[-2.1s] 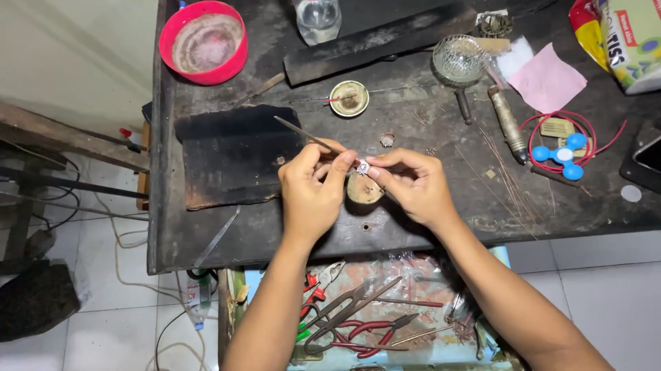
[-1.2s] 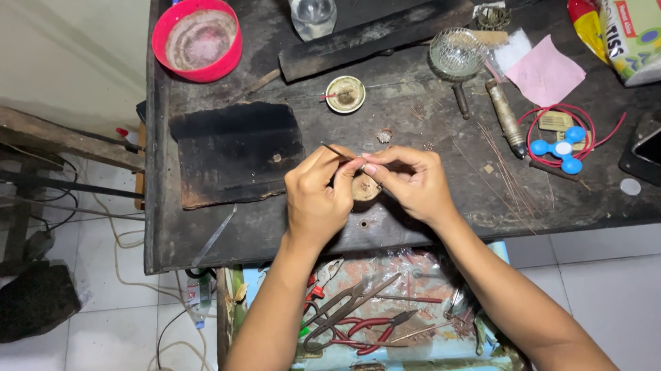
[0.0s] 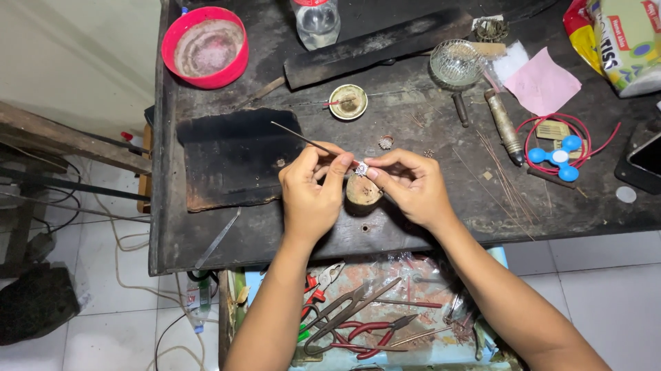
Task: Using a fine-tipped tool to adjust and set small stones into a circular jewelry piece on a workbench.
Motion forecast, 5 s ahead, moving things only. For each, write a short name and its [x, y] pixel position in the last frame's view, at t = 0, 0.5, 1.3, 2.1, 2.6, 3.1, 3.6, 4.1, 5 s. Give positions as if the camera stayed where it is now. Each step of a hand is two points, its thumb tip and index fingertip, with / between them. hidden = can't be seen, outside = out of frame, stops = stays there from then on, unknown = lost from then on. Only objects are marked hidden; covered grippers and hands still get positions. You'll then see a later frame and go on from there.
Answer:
small silver flower-shaped jewelry piece: [362, 168] [398, 187] [412, 220] [361, 167] [357, 170] stops
thin metal needle file: [307, 139] [318, 159] [344, 208] [298, 156] [313, 187] [340, 189] stops
left hand: [345, 152]/[345, 156] [394, 203]/[377, 182] [392, 218]/[410, 211] [300, 178]/[308, 151] [320, 199]/[324, 168] [334, 197]/[350, 173] [329, 193]/[342, 171] [331, 194]/[344, 174] [331, 190]/[349, 171]
right hand: [368, 169]/[369, 158] [405, 188]/[399, 172] [404, 243]/[429, 209] [349, 177]/[365, 160] [347, 180]/[356, 160] [364, 171]/[364, 169] [362, 170]/[365, 168] [357, 167]/[365, 167] [355, 165]/[366, 165]

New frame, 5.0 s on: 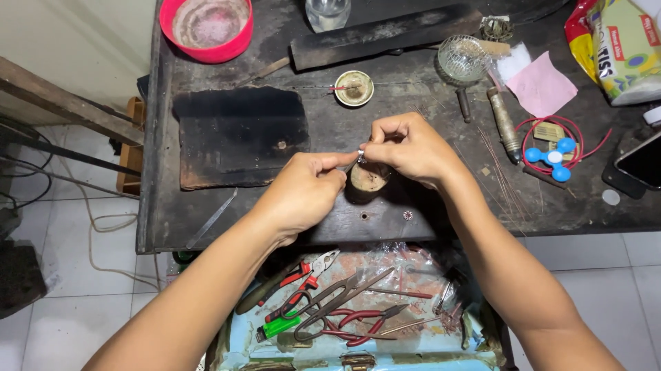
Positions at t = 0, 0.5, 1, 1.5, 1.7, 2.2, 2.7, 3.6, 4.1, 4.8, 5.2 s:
small silver flower-shaped jewelry piece: [360, 156] [361, 157] [362, 155] [363, 155] [363, 155] [363, 155] [363, 155] [379, 158] [397, 193] [401, 203] [391, 195]
thin metal needle file: [348, 168] [346, 169] [344, 171] [345, 174] [345, 174] [346, 174] [345, 174] [343, 156] [362, 172] [371, 176] [361, 169]
left hand: [341, 174]/[358, 156] [343, 174]/[357, 157] [342, 177]/[358, 160] [343, 180]/[358, 161] [344, 180]/[358, 162] [342, 180]/[359, 161] [342, 178]/[361, 162] [370, 160]/[374, 145] [380, 192]/[399, 183] [381, 194]/[412, 188] [375, 186]/[394, 171]
right hand: [363, 151]/[374, 151] [363, 152]/[372, 153] [365, 152]/[374, 152] [366, 150]/[375, 150] [366, 150]/[375, 150] [365, 149]/[375, 150] [365, 151]/[375, 151] [388, 164]/[384, 157] [401, 215]/[411, 188] [393, 228]/[415, 193] [383, 215]/[401, 188]

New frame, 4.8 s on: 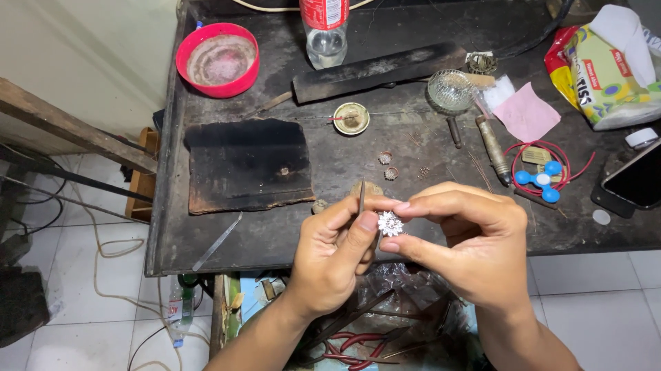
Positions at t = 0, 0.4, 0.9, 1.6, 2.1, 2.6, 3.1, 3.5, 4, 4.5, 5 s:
small silver flower-shaped jewelry piece: [389, 224] [381, 216] [358, 178] [356, 183] stops
thin metal needle file: [362, 200] [354, 194] [342, 192] [346, 198] [345, 194] [342, 191] stops
left hand: [371, 216]/[399, 210] [366, 209]/[384, 194] [340, 209]/[343, 178] [340, 208]/[351, 183] [338, 201]/[349, 185] [335, 194]/[350, 182] [335, 191]/[351, 181] stops
right hand: [383, 247]/[401, 214] [374, 235]/[389, 210] [349, 187]/[364, 164] [365, 180]/[362, 177] [362, 182]/[360, 178] [360, 182]/[359, 180] [357, 180]/[358, 182] [356, 180]/[359, 184] [356, 180]/[359, 184] [358, 180]/[359, 183] [364, 181]/[358, 176]

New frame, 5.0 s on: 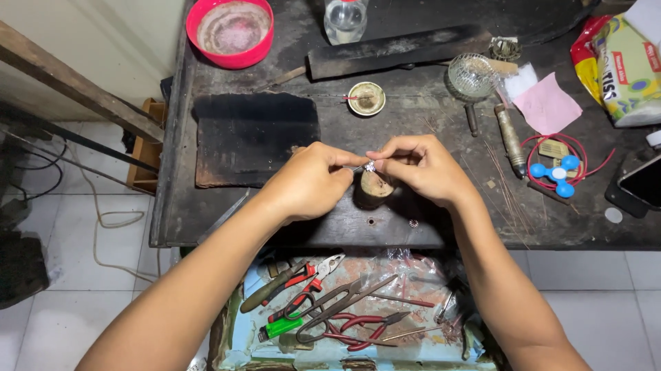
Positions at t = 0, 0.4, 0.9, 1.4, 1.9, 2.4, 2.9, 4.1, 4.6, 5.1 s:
small silver flower-shaped jewelry piece: [370, 166] [369, 165] [368, 165] [369, 165] [370, 165] [370, 167] [370, 166] [386, 158] [420, 202] [427, 205]
thin metal needle file: [355, 167] [356, 170] [356, 168] [355, 167] [354, 169] [354, 171] [354, 172] [358, 150] [388, 180] [389, 188]
left hand: [348, 169]/[367, 161] [346, 174]/[364, 164] [347, 170]/[367, 161] [346, 168]/[367, 163] [347, 172]/[363, 165] [348, 177]/[362, 168] [349, 176]/[365, 165] [380, 166]/[380, 150] [408, 206]/[409, 193] [418, 212]/[411, 198]
right hand: [378, 163]/[373, 157] [376, 165]/[373, 158] [376, 165]/[374, 158] [376, 165]/[372, 157] [376, 166]/[373, 159] [377, 167]/[373, 159] [377, 167]/[373, 160] [391, 161]/[387, 149] [431, 218]/[428, 189] [440, 219]/[430, 193]

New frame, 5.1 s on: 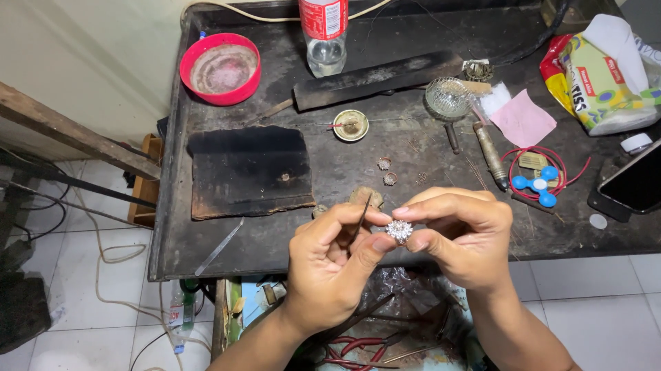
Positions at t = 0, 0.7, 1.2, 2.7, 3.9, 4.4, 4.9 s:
small silver flower-shaped jewelry piece: [399, 230] [402, 217] [405, 227] [380, 205] [370, 186] stops
thin metal needle file: [362, 216] [360, 211] [373, 206] [340, 191] [362, 198] [359, 196] [357, 195]
left hand: [390, 238]/[383, 225] [388, 237]/[389, 214] [387, 229]/[400, 218] [361, 208]/[362, 206] [359, 210]/[366, 191] [352, 202]/[364, 189] [348, 201]/[364, 189]
right hand: [411, 243]/[403, 217] [403, 237]/[413, 211] [403, 256]/[422, 218] [360, 221]/[384, 198] [377, 188]/[377, 181] stops

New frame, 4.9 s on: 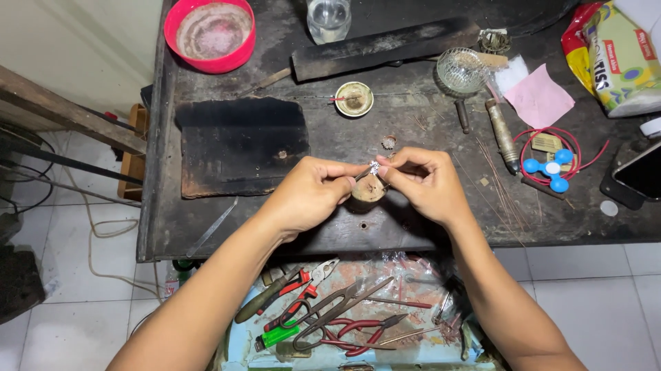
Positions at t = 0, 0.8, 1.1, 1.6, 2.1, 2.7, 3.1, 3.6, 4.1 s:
small silver flower-shaped jewelry piece: [374, 167] [374, 167] [373, 167] [374, 168] [375, 167] [375, 167] [377, 166] [392, 176] [415, 210]
thin metal needle file: [362, 175] [362, 174] [361, 175] [361, 175] [362, 176] [362, 176] [362, 175] [362, 168] [377, 194]
left hand: [352, 182]/[368, 169] [356, 178]/[371, 164] [356, 176]/[369, 162] [360, 179]/[375, 166] [357, 182]/[372, 170] [356, 183]/[372, 171] [356, 179]/[368, 164] [384, 186]/[385, 172] [401, 217]/[405, 204]
right hand: [381, 168]/[384, 163] [381, 168]/[384, 164] [380, 168]/[384, 164] [381, 168]/[385, 163] [382, 167]/[384, 163] [382, 167]/[384, 162] [382, 170]/[383, 161] [398, 182]/[401, 169] [417, 227]/[426, 202]

